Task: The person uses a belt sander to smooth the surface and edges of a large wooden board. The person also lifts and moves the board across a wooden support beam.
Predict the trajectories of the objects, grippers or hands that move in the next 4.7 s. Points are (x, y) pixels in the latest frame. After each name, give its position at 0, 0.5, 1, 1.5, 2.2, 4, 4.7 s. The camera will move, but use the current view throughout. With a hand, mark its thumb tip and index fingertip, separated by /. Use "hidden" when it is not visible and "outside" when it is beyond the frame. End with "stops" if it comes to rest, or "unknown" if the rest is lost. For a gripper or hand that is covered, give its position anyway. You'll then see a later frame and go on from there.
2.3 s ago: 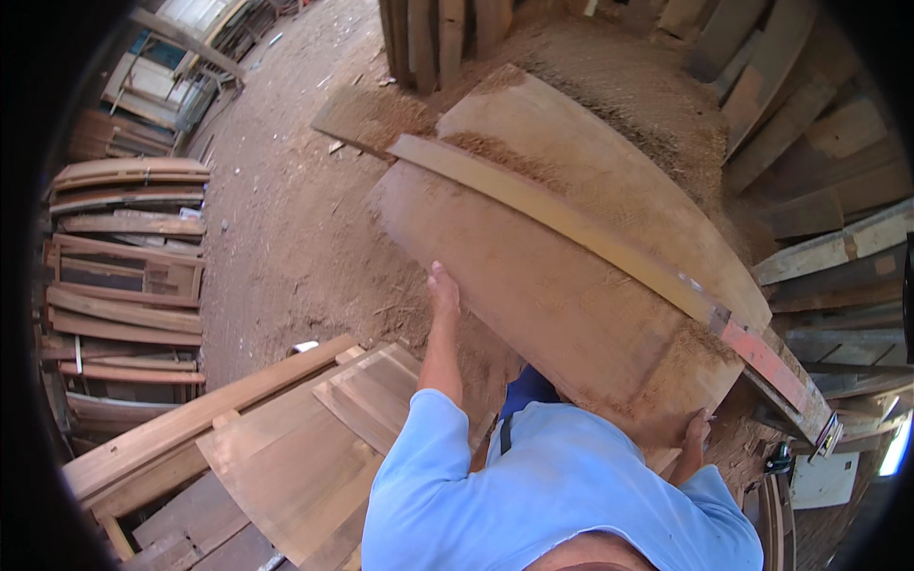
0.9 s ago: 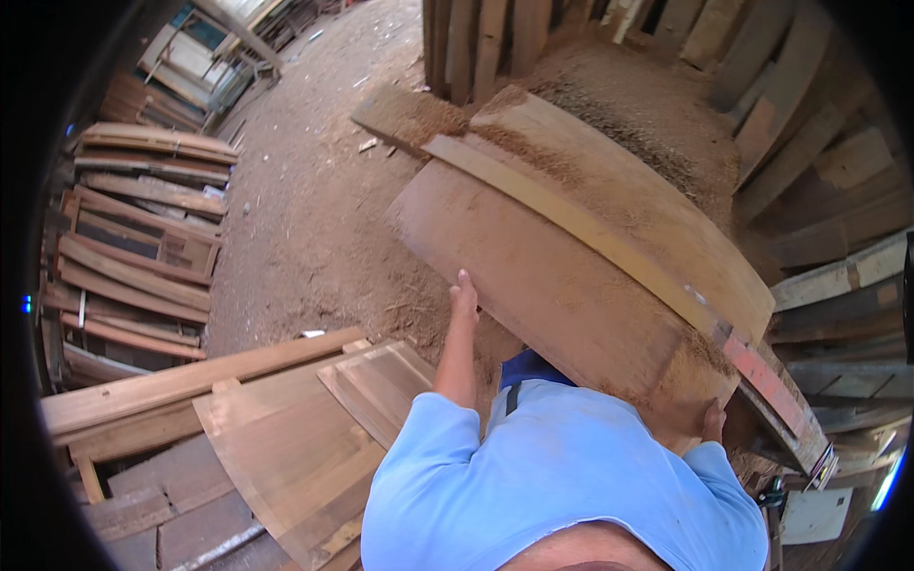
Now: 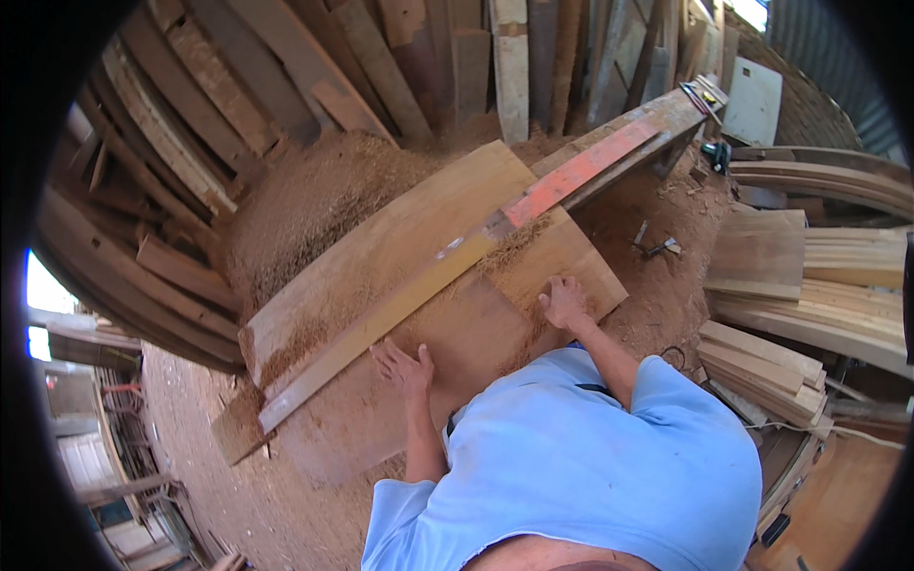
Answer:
large wooden board: (421, 300) (421, 292) (429, 277) (458, 261) (466, 242) (405, 308) (406, 304)
long yellow and orange bar: (457, 261) (455, 265) (456, 271) (477, 281) (491, 264) (413, 291) (413, 291)
left hand: (422, 348)/(383, 341) (427, 311)/(399, 285) (454, 299)/(420, 270) (500, 284)/(466, 251) (566, 218)/(545, 177) (369, 433)/(386, 432) (353, 426)/(366, 435)
right hand: (543, 299)/(553, 281) (601, 269)/(613, 274) (564, 214)/(573, 202) (566, 191)/(574, 177) (557, 181)/(559, 168) (578, 224)/(590, 231) (570, 222)/(585, 230)

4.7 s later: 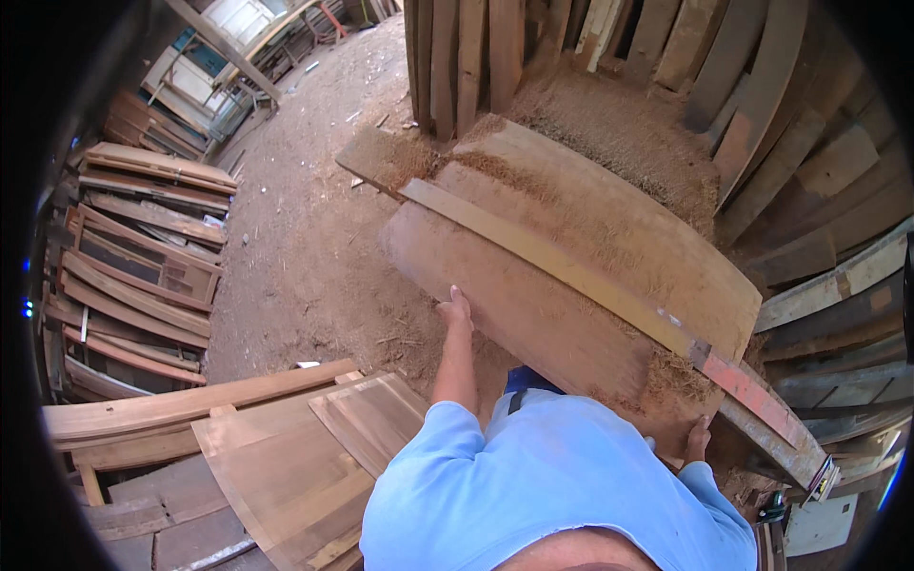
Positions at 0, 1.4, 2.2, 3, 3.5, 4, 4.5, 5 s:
long yellow and orange bar: (617, 300) (545, 270) (616, 309) (645, 327) (637, 319) (646, 321) (661, 321) (661, 321)
left hand: (451, 283)/(444, 295) (396, 179)/(381, 174) (592, 283)/(587, 255) (585, 278)/(583, 258) (589, 282)/(586, 260) (586, 277)/(582, 253) (638, 330)/(650, 292) (636, 365)/(661, 337)
right hand: (704, 412)/(698, 426) (586, 288)/(605, 270) (608, 306)/(631, 288) (631, 385)/(638, 374) (697, 332)/(723, 329) (652, 373)/(661, 364) (628, 469)/(627, 470) (571, 501)/(567, 503)

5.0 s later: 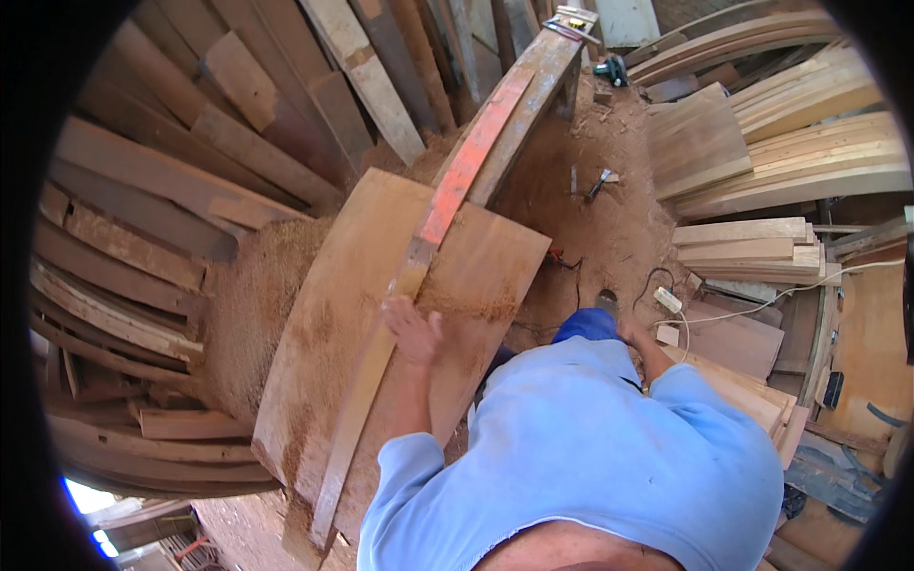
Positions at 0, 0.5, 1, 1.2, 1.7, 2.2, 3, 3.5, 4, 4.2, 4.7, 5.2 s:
red electric sander: (557, 257) (557, 257) (557, 257) (557, 257) (557, 257) (557, 257) (557, 257) (557, 257) (560, 261) (588, 283) (546, 343) (493, 413)
left hand: (443, 316)/(410, 296) (515, 313)/(506, 284) (502, 260)/(502, 250) (451, 228)/(443, 226) (438, 232)/(409, 212) (439, 224)/(405, 207) (431, 230)/(397, 214) (450, 232)/(418, 215) (454, 229)/(428, 206) (460, 223)/(432, 203) (435, 408)/(403, 414) (445, 498)/(446, 513)
right hand: (612, 330)/(616, 331) (602, 311)/(608, 316) (611, 310)/(612, 319) (614, 307)/(615, 313) (620, 319)/(625, 314) (629, 316)/(631, 316) (611, 304)/(609, 301) (539, 274)/(537, 263) (552, 269)/(545, 258) (563, 291)/(553, 283) (541, 363)/(532, 349) (502, 431)/(492, 422)

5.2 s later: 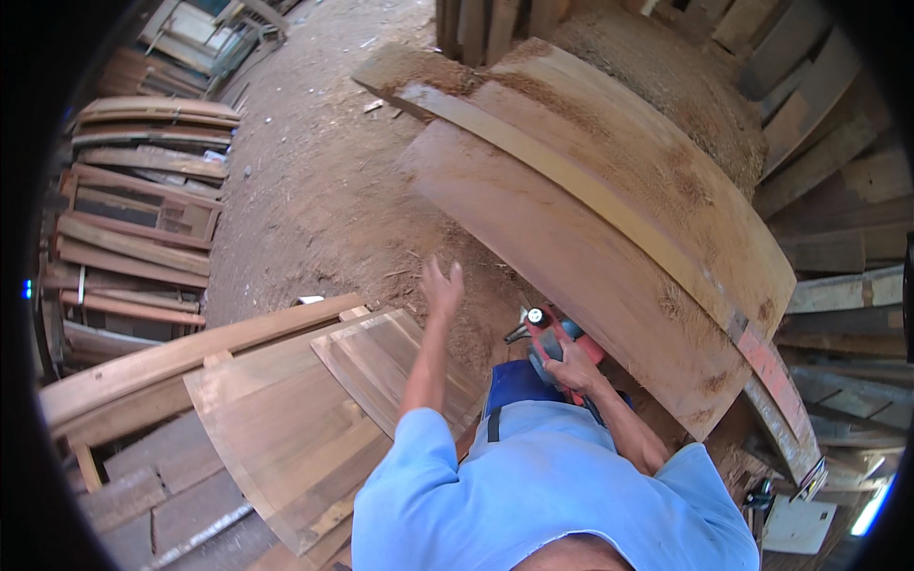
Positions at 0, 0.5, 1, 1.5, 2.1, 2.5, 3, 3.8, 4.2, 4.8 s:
red electric sander: (560, 350) (503, 314) (468, 226) (437, 204) (472, 233) (403, 176) (492, 251) (405, 177) (493, 247) (414, 184)
left hand: (457, 265)/(432, 258) (502, 345)/(475, 333) (478, 254)/(452, 246) (441, 226)/(431, 222) (482, 262)/(453, 253) (402, 194)/(394, 189) (501, 284)/(476, 272) (408, 201)/(398, 195) (502, 284)/(475, 273) (414, 207)/(402, 198)
right hand: (547, 363)/(551, 347) (489, 317)/(503, 333) (457, 225)/(469, 238) (422, 195)/(439, 213) (462, 233)/(480, 246) (381, 169)/(395, 170) (483, 257)/(495, 267) (379, 170)/(398, 178) (488, 256)/(502, 269) (394, 181)/(406, 187)

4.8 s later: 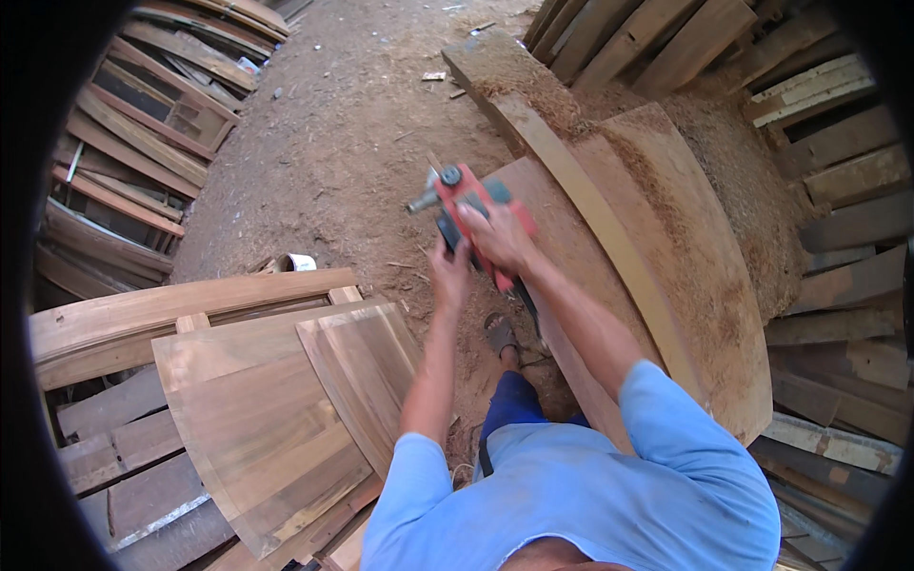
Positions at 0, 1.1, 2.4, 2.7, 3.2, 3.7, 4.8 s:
red electric sander: (478, 217) (469, 203) (472, 205) (547, 259) (608, 277) (555, 331) (523, 261)
left hand: (468, 241)/(456, 223) (459, 224)/(452, 212) (425, 228)/(414, 218) (445, 270)/(459, 273) (508, 234)/(510, 233) (523, 366)/(500, 346) (514, 283)/(500, 267)
right hand: (464, 215)/(470, 220) (454, 202)/(456, 194) (461, 195)/(470, 211) (563, 270)/(547, 283) (620, 292)/(606, 306) (562, 353)/(560, 356) (516, 267)/(523, 274)

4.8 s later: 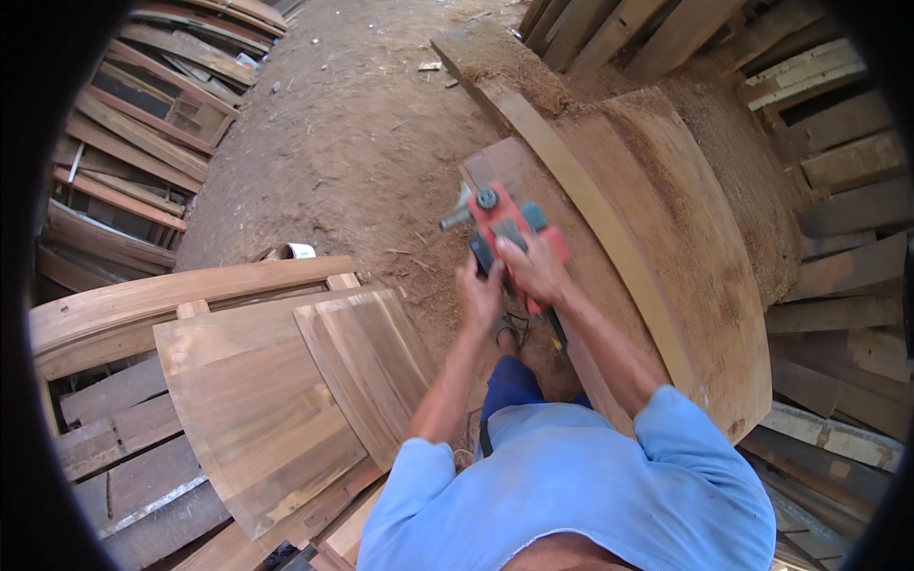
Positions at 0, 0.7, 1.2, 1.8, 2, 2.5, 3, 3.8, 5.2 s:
red electric sander: (510, 240) (510, 241) (488, 194) (545, 308) (517, 252) (477, 176) (570, 355) (473, 168) (494, 208)
left hand: (502, 262)/(488, 246) (503, 265)/(485, 246) (476, 212)/(472, 206) (533, 333)/(518, 315) (505, 276)/(492, 262) (457, 186)/(457, 188) (561, 384)/(540, 360) (459, 177)/(457, 180) (477, 219)/(473, 208)
right hand: (501, 244)/(509, 252) (502, 244)/(509, 253) (477, 186)/(483, 206) (542, 330)/(546, 330) (508, 260)/(516, 267) (456, 168)/(466, 172) (571, 384)/(575, 384) (455, 157)/(465, 169) (476, 198)/(482, 202)

